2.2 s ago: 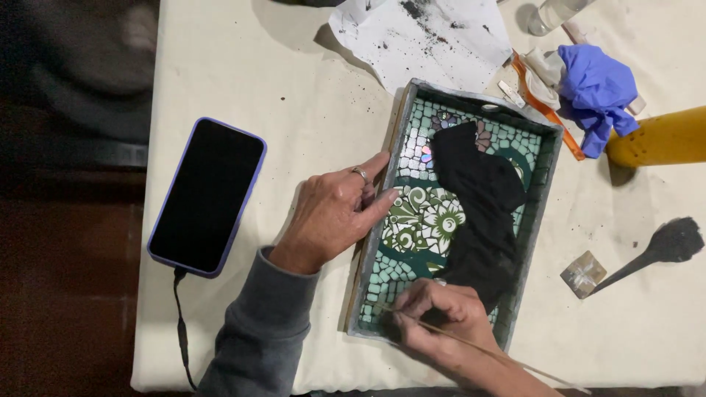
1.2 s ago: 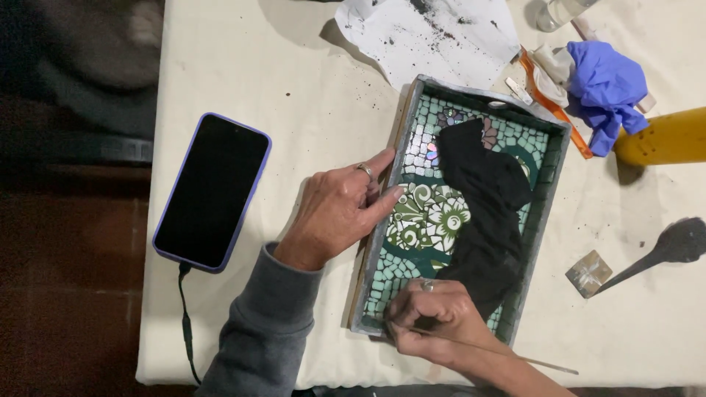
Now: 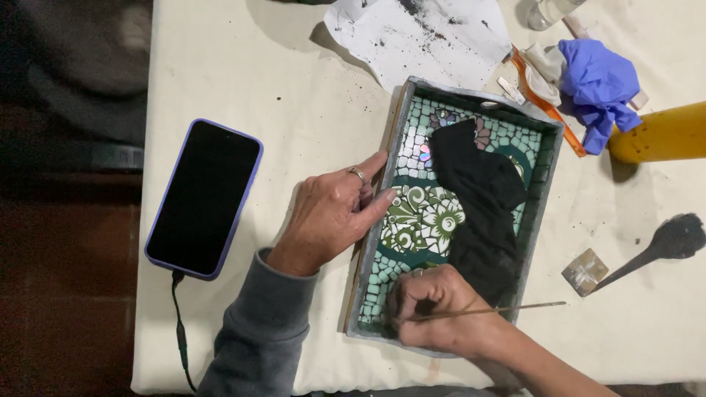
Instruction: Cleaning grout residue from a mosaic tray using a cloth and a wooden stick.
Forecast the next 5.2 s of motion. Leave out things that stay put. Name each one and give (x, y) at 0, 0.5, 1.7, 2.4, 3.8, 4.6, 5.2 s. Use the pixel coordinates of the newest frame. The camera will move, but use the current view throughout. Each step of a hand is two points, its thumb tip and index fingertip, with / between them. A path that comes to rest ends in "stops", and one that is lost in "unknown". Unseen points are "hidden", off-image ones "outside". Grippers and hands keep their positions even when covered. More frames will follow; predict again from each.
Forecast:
thin wooden stick: (480, 312) (473, 310) (496, 306) (511, 320) (509, 297) (521, 303) (515, 303)
right hand: (400, 334)/(411, 333) (393, 324)/(402, 327) (416, 336)/(431, 331) (434, 344)/(438, 342) (456, 329)/(465, 325) (460, 350)/(464, 342) (451, 342)/(451, 339)

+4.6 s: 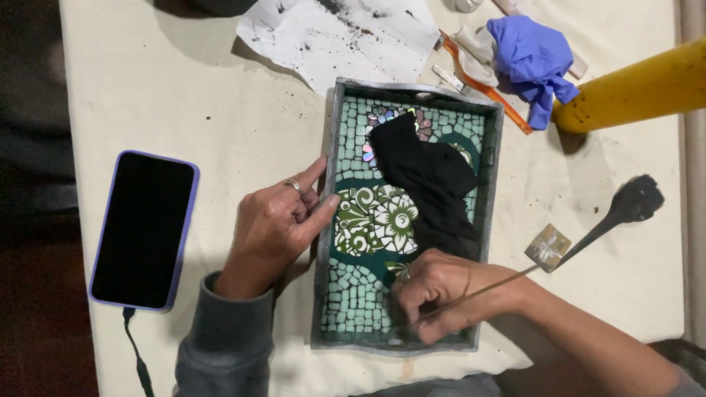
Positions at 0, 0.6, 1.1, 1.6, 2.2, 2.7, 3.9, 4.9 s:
wooden mosaic tray: (407, 216) (407, 216) (407, 216) (407, 216) (407, 216) (401, 211) hidden (335, 53)
thin wooden stick: (480, 291) (476, 293) (474, 275) (464, 272) (466, 274) (469, 274) hidden hidden
left hand: (332, 200)/(322, 161) (328, 201)/(323, 167) (328, 205)/(319, 163) (327, 205)/(317, 162) (326, 204)/(317, 162) (324, 183)/(300, 181) (420, 76)/outside (202, 180)/(188, 137)
right hand: (423, 345)/(428, 337) (413, 340)/(415, 336) (433, 331)/(438, 326) (438, 328)/(439, 325) (442, 334)/(446, 323) (425, 294)/(440, 203) unknown

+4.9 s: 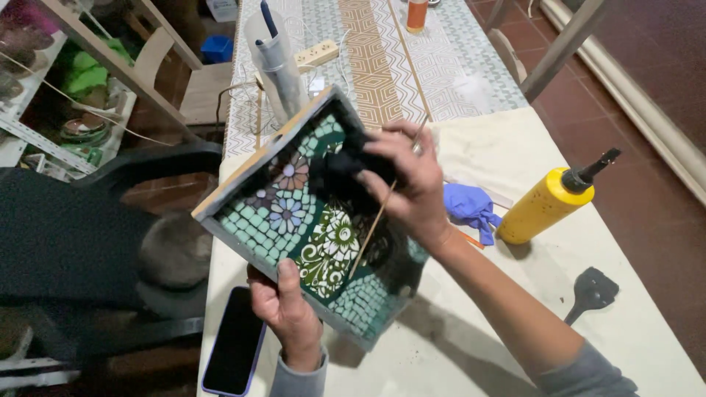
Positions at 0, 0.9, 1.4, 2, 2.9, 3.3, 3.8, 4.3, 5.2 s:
wooden mosaic tray: (320, 221) (342, 253) (317, 206) (334, 205) (332, 218) (330, 222) (333, 220) (338, 216) (341, 217)
thin wooden stick: (386, 201) (376, 224) (404, 271) (455, 309) (374, 313) stops
black cloth: (353, 182) (360, 195) (364, 277) (474, 320) (451, 310) stops
small clear spray bottle: (426, 152) (426, 152) (426, 152) (426, 152) (436, 222) (430, 290) (421, 287) (420, 289) (402, 261)
left hand: (287, 267)/(283, 255) (319, 287)/(314, 275) (292, 269)/(289, 262) (317, 282)/(296, 273) (331, 296)/(290, 265) (354, 291)/(315, 254) (354, 308)/(329, 265) (358, 299)/(331, 264) (356, 297)/(333, 265)
right hand: (360, 181)/(365, 152) (342, 207)/(346, 179) (369, 284)/(376, 269) (476, 319)/(438, 275) (424, 205)/(434, 155) (407, 271)/(403, 232) (409, 249)/(395, 226) (406, 255)/(394, 231) (389, 263)/(388, 222)

